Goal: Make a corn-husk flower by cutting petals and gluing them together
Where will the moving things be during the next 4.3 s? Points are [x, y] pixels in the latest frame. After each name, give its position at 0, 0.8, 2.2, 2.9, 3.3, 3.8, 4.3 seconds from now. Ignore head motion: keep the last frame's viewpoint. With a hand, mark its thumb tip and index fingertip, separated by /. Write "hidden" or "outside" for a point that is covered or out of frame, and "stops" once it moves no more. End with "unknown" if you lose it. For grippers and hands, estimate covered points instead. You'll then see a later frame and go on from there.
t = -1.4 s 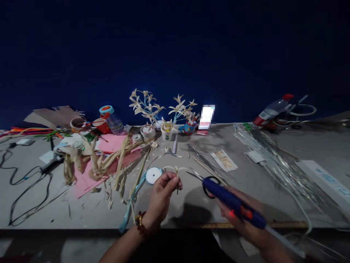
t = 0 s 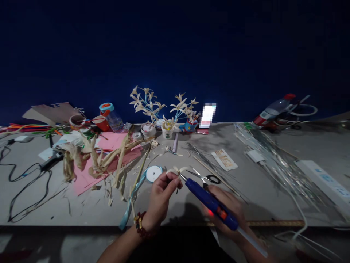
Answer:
blue hot glue gun: [211, 202] [210, 205] [245, 175] [246, 183] stops
corn-husk flower on a short stem: [177, 172] [178, 173] [168, 172] [160, 172] [160, 169] [175, 168] [177, 170]
corn-husk petal: [179, 155] [179, 155] [179, 155] [179, 152] [180, 154] [183, 174] [186, 178]
left hand: [179, 178]/[177, 182] [178, 178]/[178, 183] [169, 177]/[167, 181] [161, 179]/[161, 182] [160, 175]/[160, 179] [177, 174]/[176, 177] [179, 176]/[177, 180]
right hand: [204, 202]/[204, 200] [205, 204]/[203, 200] [252, 183]/[244, 174] [178, 154]/[179, 154] [177, 150]/[181, 152] [186, 173]/[184, 172] [191, 175]/[190, 179]

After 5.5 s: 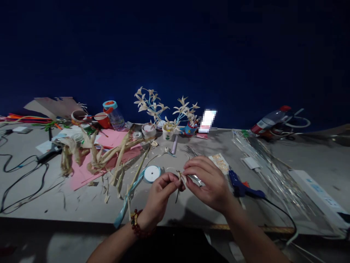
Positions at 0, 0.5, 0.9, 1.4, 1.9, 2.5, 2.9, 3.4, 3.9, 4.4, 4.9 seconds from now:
corn-husk flower on a short stem: [179, 175] [178, 176] [181, 184] [184, 191] [183, 181] [181, 177] [176, 175] [179, 188] [180, 190] [185, 197] [186, 199]
left hand: [181, 180]/[178, 184] [180, 180]/[178, 183] [180, 184]/[181, 187] [181, 189]/[186, 190] [181, 184]/[181, 190] [182, 182]/[180, 186] [180, 179]/[177, 184] [176, 186]/[181, 189] [177, 190]/[182, 191] [182, 197]/[186, 197] [183, 199]/[186, 199]
right hand: [187, 175]/[184, 177] [191, 176]/[193, 175] [186, 186]/[185, 186] [189, 190]/[185, 190] [186, 185]/[184, 184] [190, 181]/[187, 175] [196, 178]/[196, 183] [196, 187]/[193, 195] [194, 191]/[193, 193] [186, 198]/[186, 195] [190, 200]/[187, 203]

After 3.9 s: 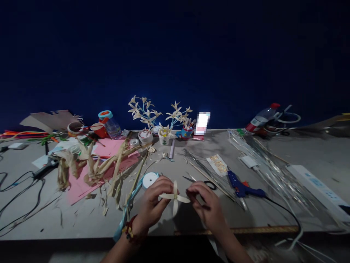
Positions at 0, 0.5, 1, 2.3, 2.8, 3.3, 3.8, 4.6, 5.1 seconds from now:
corn-husk flower on a short stem: [176, 197] [181, 203] [182, 205] [182, 207] [182, 208] [181, 203] [170, 180] [173, 182] [164, 183]
left hand: [173, 196]/[178, 197] [178, 203]/[182, 203] [178, 205]/[182, 205] [178, 205]/[182, 204] [179, 205]/[182, 205] [177, 202]/[181, 202] [175, 188]/[172, 191] [177, 189]/[176, 188] [165, 186]/[165, 186]
right hand: [191, 196]/[191, 198] [182, 203]/[181, 201] [186, 206]/[182, 209] [185, 207]/[182, 210] [186, 211]/[181, 210] [184, 207]/[180, 203] [189, 187]/[186, 195] [181, 193]/[180, 195] [193, 196]/[194, 202]

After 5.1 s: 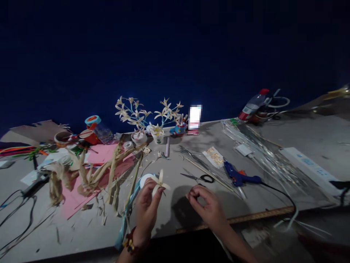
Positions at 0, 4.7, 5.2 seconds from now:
blue hot glue gun: [237, 177] [200, 210] [233, 174]
right hand: [190, 193]/[192, 199] [194, 212]/[193, 199] [238, 183]/[232, 171]

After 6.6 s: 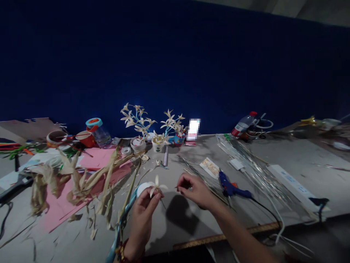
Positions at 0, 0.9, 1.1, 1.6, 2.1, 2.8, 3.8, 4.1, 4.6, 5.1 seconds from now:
corn-husk flower on a short stem: [156, 187] [170, 192] [168, 191] [168, 191] [170, 193] [171, 193] [171, 194] [172, 194] [177, 206] [175, 196]
corn-husk petal: [177, 188] [181, 195] [177, 195] [177, 195] [175, 195] [175, 196] [175, 198] hidden hidden hidden
left hand: [159, 195]/[158, 195] [172, 198]/[171, 199] [172, 197]/[169, 199] [171, 196]/[168, 201] [172, 197]/[169, 202] [173, 198]/[170, 203] [173, 200]/[170, 205] [172, 202]/[171, 205] [175, 208]/[175, 212] [175, 203]/[174, 208]
right hand: [179, 187]/[179, 189] [184, 195]/[181, 197] [181, 196]/[179, 198] [180, 195]/[182, 198] [180, 193]/[178, 196] [180, 192]/[175, 195] [180, 196]/[175, 197] [180, 200]/[180, 194] [178, 209]/[180, 205] [178, 206]/[178, 197]

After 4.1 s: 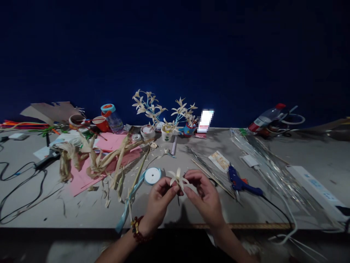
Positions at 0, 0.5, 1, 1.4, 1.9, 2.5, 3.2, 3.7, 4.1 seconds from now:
corn-husk flower on a short stem: [178, 179] [182, 189] [182, 181] [182, 181] [182, 183] [181, 182] [174, 179] [173, 191] [172, 190]
left hand: [178, 186]/[177, 189] [181, 191]/[180, 195] [181, 187]/[179, 191] [182, 187]/[180, 191] [182, 189]/[182, 194] [181, 188]/[180, 193] [177, 186]/[175, 191] [170, 192]/[174, 194] [168, 191]/[172, 192]
right hand: [186, 185]/[187, 179] [183, 192]/[186, 188] [184, 189]/[184, 181] [185, 186]/[184, 179] [184, 187]/[183, 181] [186, 187]/[184, 180] [193, 183]/[190, 186] [213, 181]/[212, 195] [203, 183]/[200, 190]

